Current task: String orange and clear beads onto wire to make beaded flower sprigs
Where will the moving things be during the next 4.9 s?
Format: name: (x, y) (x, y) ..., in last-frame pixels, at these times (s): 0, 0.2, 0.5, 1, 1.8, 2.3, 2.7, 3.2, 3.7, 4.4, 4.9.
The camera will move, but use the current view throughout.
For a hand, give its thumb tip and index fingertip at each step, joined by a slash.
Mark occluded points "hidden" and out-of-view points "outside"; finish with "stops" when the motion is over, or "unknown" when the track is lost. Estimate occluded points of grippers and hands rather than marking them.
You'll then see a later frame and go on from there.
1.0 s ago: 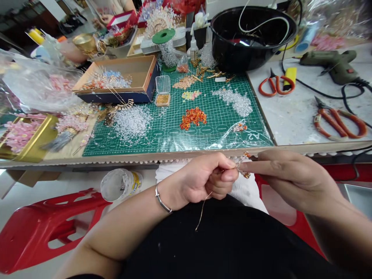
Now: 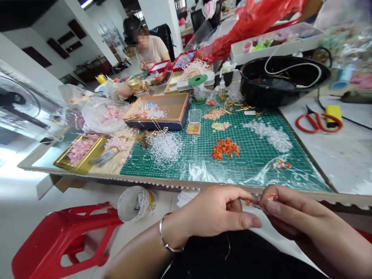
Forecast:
orange and clear beaded wire sprig: (257, 201) (224, 206) (192, 189) (167, 166) (176, 169) (167, 154) (203, 151) (252, 186) (245, 198) (266, 204) (273, 210)
thin wire strand with clear beads: hidden hidden hidden (191, 141) (192, 143) (196, 101) (218, 191) (286, 232) (303, 234) hidden hidden
left hand: (273, 233)/(263, 210) (221, 207)/(222, 210) (187, 193)/(190, 192) (171, 178)/(170, 179) (184, 179)/(178, 181) (177, 154)/(174, 160) (217, 163)/(220, 166) (276, 216)/(271, 209) (254, 219)/(252, 212) (281, 219)/(264, 223) (282, 219)/(268, 225)
right hand: (261, 202)/(266, 220) (242, 178)/(235, 174) (188, 145)/(190, 145) (189, 139)/(192, 140) (190, 141)/(190, 138) (200, 95)/(197, 96) (232, 198)/(240, 204) (322, 262)/(313, 261) (322, 235)/(324, 245) (283, 218)/(278, 225) (279, 216)/(277, 227)

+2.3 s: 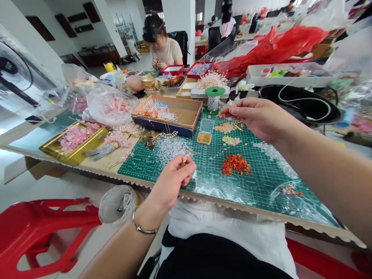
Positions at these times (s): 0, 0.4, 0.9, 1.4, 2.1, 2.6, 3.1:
orange and clear beaded wire sprig: (185, 163) (239, 170) (284, 215) (265, 224) (290, 234) (298, 243) (300, 240)
thin wire strand with clear beads: (221, 113) (255, 218) (319, 272) (333, 275) hidden hidden hidden
left hand: (196, 164)/(191, 170) (255, 186)/(257, 189) (312, 254)/(305, 245) (276, 250)/(271, 241) (310, 255)/(288, 256) (309, 255)/(293, 259) (304, 251)/(299, 255)
right hand: (228, 108)/(223, 108) (278, 231)/(279, 236) outside outside (312, 254)/(301, 260) (307, 251)/(302, 263) (315, 262)/(317, 266)

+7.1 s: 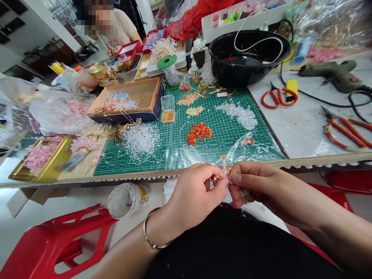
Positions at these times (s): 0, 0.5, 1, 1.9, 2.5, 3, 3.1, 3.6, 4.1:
orange and clear beaded wire sprig: (224, 170) (226, 172) (225, 169) (230, 174) (229, 175) (233, 189) (234, 191) (230, 179) (229, 178)
left hand: (225, 180)/(221, 191) (238, 184)/(229, 191) (227, 175)/(233, 176) (226, 177)/(224, 194) (227, 188)/(215, 199) (232, 202)/(216, 212) (234, 203)/(218, 213) (224, 191)/(219, 198) (223, 189)/(224, 187)
right hand: (229, 175)/(233, 191) (239, 185)/(233, 189) (238, 177)/(241, 188) (237, 180)/(232, 183) (237, 183)/(238, 193) (232, 190)/(234, 195) (232, 193)/(234, 199) (229, 184)/(239, 197) (229, 188)/(234, 198)

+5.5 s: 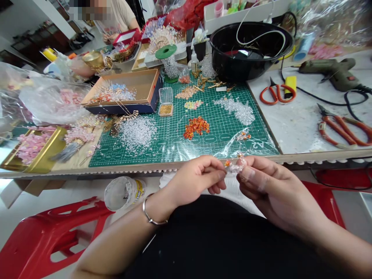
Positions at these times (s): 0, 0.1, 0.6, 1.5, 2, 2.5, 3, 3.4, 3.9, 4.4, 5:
orange and clear beaded wire sprig: (235, 164) (232, 161) (229, 163) (233, 170) (236, 186) (240, 207) (234, 163) (239, 177) (247, 198) (242, 175) (238, 174)
left hand: (231, 178)/(225, 179) (233, 184)/(229, 188) (226, 191)/(226, 203) (246, 200)/(247, 210) (226, 193)/(222, 203) (252, 204)/(239, 191) (241, 189)/(239, 200) (264, 180)/(250, 188) (233, 181)/(223, 181) (243, 183)/(242, 188) (258, 195)/(248, 186)
right hand: (240, 165)/(238, 174) (238, 162)/(236, 168) (237, 172)/(236, 174) (244, 174)/(240, 177) (234, 185)/(238, 195) (256, 205)/(251, 214) (246, 163)/(244, 167) (248, 183)/(248, 193) (262, 204)/(255, 205) (248, 177)/(246, 181) (246, 174)/(242, 177)

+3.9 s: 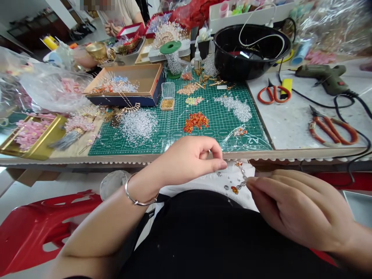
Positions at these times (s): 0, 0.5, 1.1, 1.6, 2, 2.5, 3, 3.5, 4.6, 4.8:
orange and clear beaded wire sprig: (239, 181) (237, 161) (234, 160) (236, 165) (241, 164) (236, 165) (235, 170) (227, 156) (239, 148) (237, 150)
left hand: (228, 166)/(219, 166) (237, 167)/(236, 173) (249, 174)/(241, 170) (237, 169)/(229, 171) (246, 172)/(236, 174) (234, 171)/(235, 174) (228, 173)/(226, 177) (216, 156)/(215, 160) (221, 183)/(238, 175) (219, 157)/(219, 155)
right hand: (253, 186)/(247, 187) (242, 162)/(240, 167) (240, 159)/(236, 163) (240, 165)/(240, 174) (244, 163)/(244, 181) (248, 165)/(234, 155) (238, 170)/(242, 179) (232, 155)/(236, 166) (241, 152)/(246, 163) (241, 151)/(248, 163)

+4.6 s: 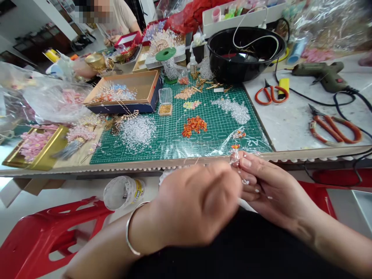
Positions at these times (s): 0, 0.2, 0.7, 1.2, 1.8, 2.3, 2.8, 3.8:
orange and clear beaded wire sprig: (235, 156) (234, 157) (236, 161) (227, 173) (226, 187) (223, 181) (225, 178) (224, 182)
left hand: (218, 193)/(235, 184) (217, 164)/(217, 162) (218, 167)/(219, 174) (169, 134)/(173, 130) (224, 183)/(220, 188) (220, 180)/(219, 173) (227, 177)/(216, 184) (225, 181)/(221, 190)
right hand: (238, 158)/(244, 169) (238, 158)/(245, 170) (239, 162)/(245, 175) (231, 171)/(243, 182) (228, 179)/(231, 190) (227, 178)/(234, 192) (229, 170)/(224, 175) (227, 176)/(231, 185)

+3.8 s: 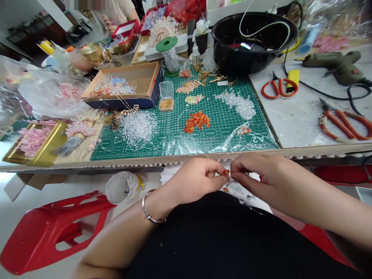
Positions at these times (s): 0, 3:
right hand: (232, 173)/(236, 183) outside

